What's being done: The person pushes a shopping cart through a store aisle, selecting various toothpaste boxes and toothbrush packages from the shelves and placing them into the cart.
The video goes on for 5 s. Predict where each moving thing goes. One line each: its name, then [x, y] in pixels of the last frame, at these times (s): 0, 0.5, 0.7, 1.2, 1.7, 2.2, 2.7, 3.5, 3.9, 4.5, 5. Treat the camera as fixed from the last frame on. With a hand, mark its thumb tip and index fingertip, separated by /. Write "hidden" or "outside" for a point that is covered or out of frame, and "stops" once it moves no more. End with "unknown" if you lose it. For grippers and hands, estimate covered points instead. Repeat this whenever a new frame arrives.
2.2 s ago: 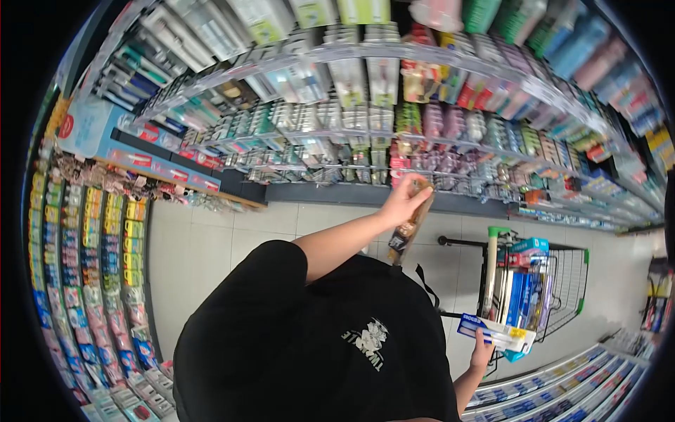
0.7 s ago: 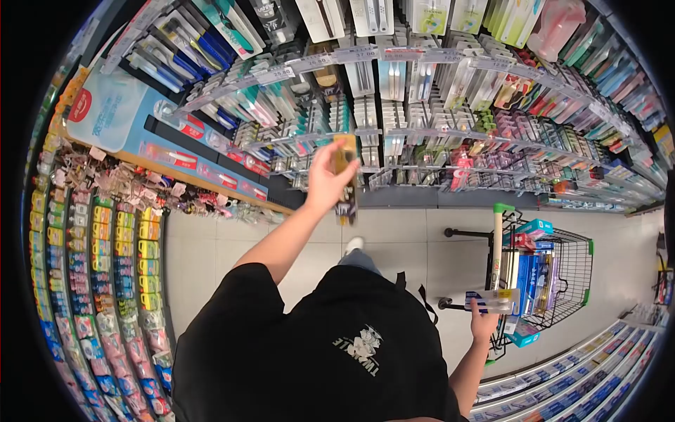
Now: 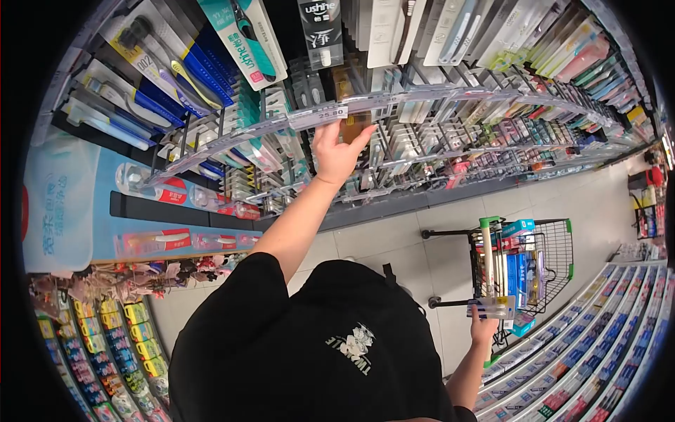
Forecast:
gold and black toothbrush pack: [353, 114] [355, 121] [349, 117] [344, 103] [347, 85] hidden hidden hidden hidden hidden hidden
white, yellow and blue toothbrush pack: [491, 307] [467, 311] [459, 313] [447, 314] [432, 285] [337, 228] [211, 200] [220, 179] hidden hidden hidden
shopping cart with green trim: [522, 272] [522, 272] [522, 272] [522, 272] [522, 272] [522, 272] [498, 274] [495, 277] [494, 287] [502, 312] [498, 314]
left hand: [370, 129]/[347, 105] [376, 133]/[354, 103] [378, 125]/[355, 95] [376, 117]/[349, 83] [380, 225]/[385, 200] [338, 232]/[314, 179] [214, 193]/[178, 180] [223, 167]/[192, 151] [244, 204]/[215, 192] [453, 268]/[462, 245] [448, 279]/[451, 253]
right hand: [474, 306]/[483, 303] [446, 310]/[457, 307] [439, 312]/[451, 308] [425, 313]/[443, 304] [398, 297]/[407, 294] [385, 275]/[393, 267] [442, 310]/[458, 301] [440, 311]/[454, 305] [440, 318]/[447, 324] [442, 364]/[429, 374] [455, 362]/[455, 366]

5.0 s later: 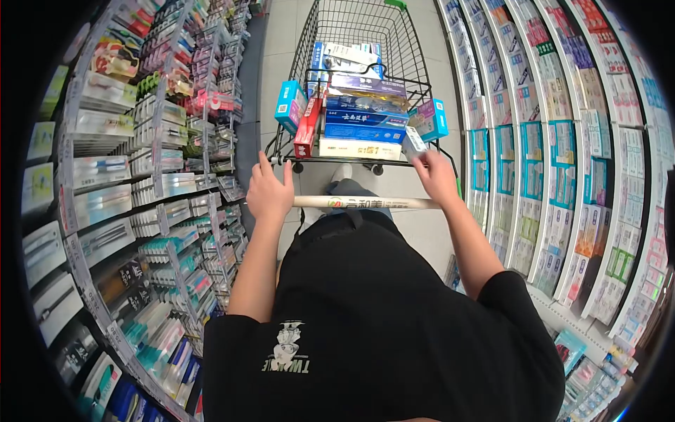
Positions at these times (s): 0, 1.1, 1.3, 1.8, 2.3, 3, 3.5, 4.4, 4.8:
gold and black toothbrush pack: [365, 103] [296, 216] [192, 265] [124, 298] [117, 298] hidden hidden hidden hidden
shopping cart with green trim: [361, 95] [307, 132] [307, 132] [342, 124] [347, 124] [371, 106] [411, 86] [452, 53] [456, 39]
left hand: [288, 165]/[260, 153] [305, 247]/[282, 217] [213, 257]/[168, 244] [134, 282]/[116, 296] [126, 279]/[109, 302] [284, 178]/[270, 164] [308, 143]/[298, 118] [387, 77]/[378, 64] [404, 65]/[395, 49]
right hand: [413, 164]/[421, 162] [308, 199]/[315, 198] [302, 200]/[300, 196] [343, 210]/[334, 197] [345, 208]/[341, 196] [415, 204]/[426, 215] [429, 185]/[437, 200] [474, 126]/[481, 123] [488, 107]/[492, 105]

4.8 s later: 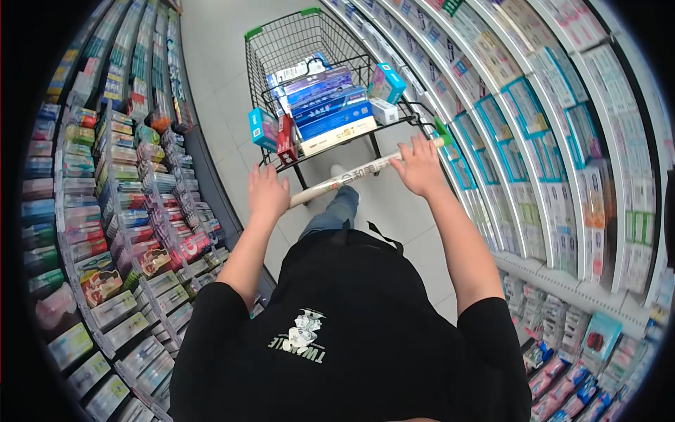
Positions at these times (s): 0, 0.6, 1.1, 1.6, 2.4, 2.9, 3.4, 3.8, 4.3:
shopping cart with green trim: [322, 97] [326, 49] [337, 23] outside outside outside outside stops
purple toothpaste box: [317, 83] [317, 83] [317, 66] [359, 89] [474, 1] outside outside outside outside
left hand: [283, 178]/[269, 163] [307, 60]/[296, 45] [318, 34]/[309, 26] [375, 32]/[364, 13] [364, 41]/[346, 46] [380, 41]/[362, 46] [389, 50]/[370, 56] [396, 50]/[377, 56] [396, 52]/[377, 57]
right hand: [392, 160]/[402, 146] [398, 99]/[404, 92] [397, 67]/[402, 62] [420, 23]/[416, 8] outside outside outside outside outside

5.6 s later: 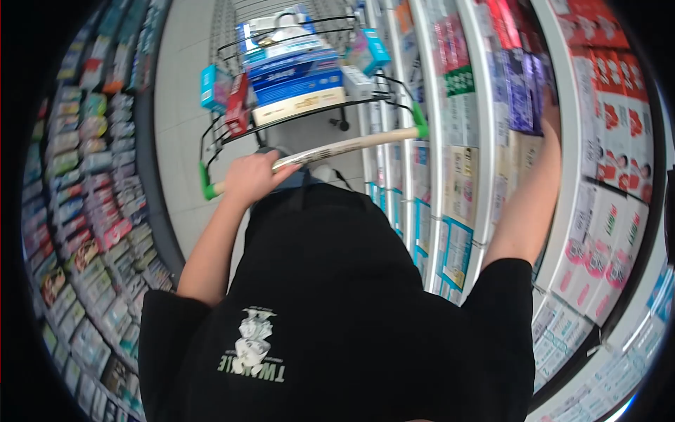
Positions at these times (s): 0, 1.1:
left hand: [295, 168]/[269, 168] [360, 112]/[354, 87]
right hand: [540, 83]/[564, 87] [361, 122]/[364, 128]

